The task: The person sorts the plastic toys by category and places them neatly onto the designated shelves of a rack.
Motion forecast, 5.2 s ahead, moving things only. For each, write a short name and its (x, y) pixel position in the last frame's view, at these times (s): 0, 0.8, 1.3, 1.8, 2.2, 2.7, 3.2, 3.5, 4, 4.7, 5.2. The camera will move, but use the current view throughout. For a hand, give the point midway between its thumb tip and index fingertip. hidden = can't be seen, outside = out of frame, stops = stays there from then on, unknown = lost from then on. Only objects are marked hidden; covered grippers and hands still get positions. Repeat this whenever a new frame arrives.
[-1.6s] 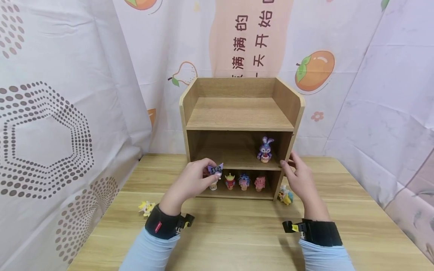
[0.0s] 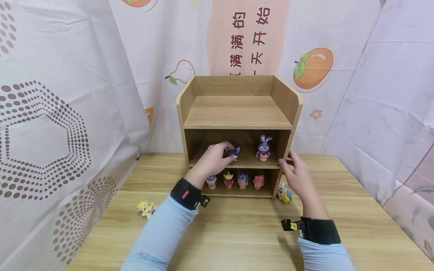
left hand: (238, 154) (239, 154) (240, 153) (238, 151) (234, 150) (219, 148) (204, 144) (196, 144) (189, 143) (191, 147) (191, 148)
right hand: (286, 154) (287, 153) (287, 153) (287, 154) (287, 154) (289, 151) (301, 145) (306, 146) (318, 148) (329, 152) (329, 162)

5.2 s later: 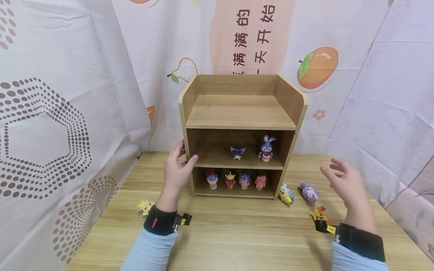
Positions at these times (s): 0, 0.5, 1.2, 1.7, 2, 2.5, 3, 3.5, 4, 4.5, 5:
right hand: (334, 163) (329, 177) (323, 185) (321, 188) (320, 188) (318, 191) (315, 194) (315, 194) (313, 193) (314, 191) (314, 187)

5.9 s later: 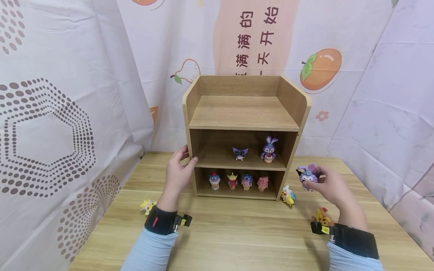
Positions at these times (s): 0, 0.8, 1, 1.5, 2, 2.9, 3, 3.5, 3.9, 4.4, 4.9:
round purple bunny figurine: (309, 177) (306, 175) (306, 174) (303, 174) (296, 174) (270, 172) (266, 171) (252, 166) (245, 165) (235, 161) (226, 156)
right hand: (312, 179) (311, 177) (310, 177) (307, 177) (299, 176) (275, 174) (271, 173) (256, 168) (248, 167) (239, 162) (230, 158)

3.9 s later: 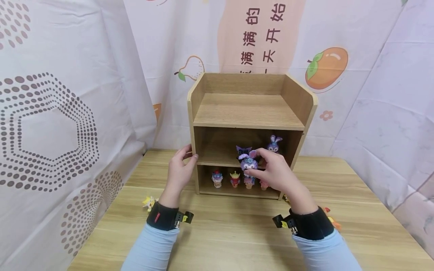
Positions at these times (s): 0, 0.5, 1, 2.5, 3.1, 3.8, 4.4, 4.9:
round purple bunny figurine: (249, 163) (239, 159) (230, 154) (217, 145) stops
right hand: (252, 166) (243, 161) (234, 156) (220, 143) (219, 145) (218, 143) (218, 143) (221, 140)

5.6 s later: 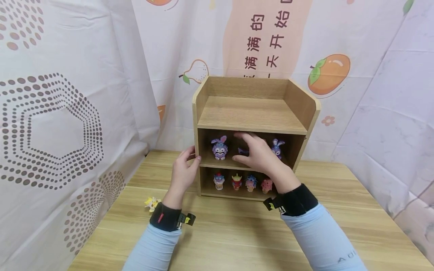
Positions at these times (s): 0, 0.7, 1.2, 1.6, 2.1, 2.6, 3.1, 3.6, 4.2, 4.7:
right hand: (238, 146) (257, 154) (282, 162) (302, 167) (322, 170) (336, 179) (334, 191) (336, 202) (335, 216) (334, 223)

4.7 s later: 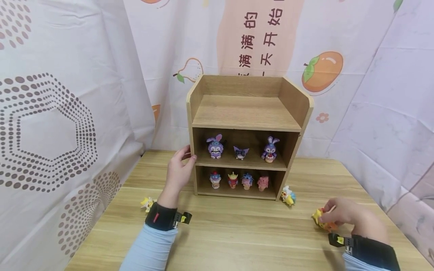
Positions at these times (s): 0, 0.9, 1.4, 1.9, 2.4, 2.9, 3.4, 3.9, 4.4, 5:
yellow and orange tiger figurine: (323, 220) (323, 218) (323, 216) (322, 212) (323, 207) (324, 200) (324, 194) (321, 187) (316, 182) (308, 179)
right hand: (329, 218) (330, 223) (330, 221) (331, 216) (331, 210) (330, 203) (330, 195) (325, 186) (320, 182) (312, 180)

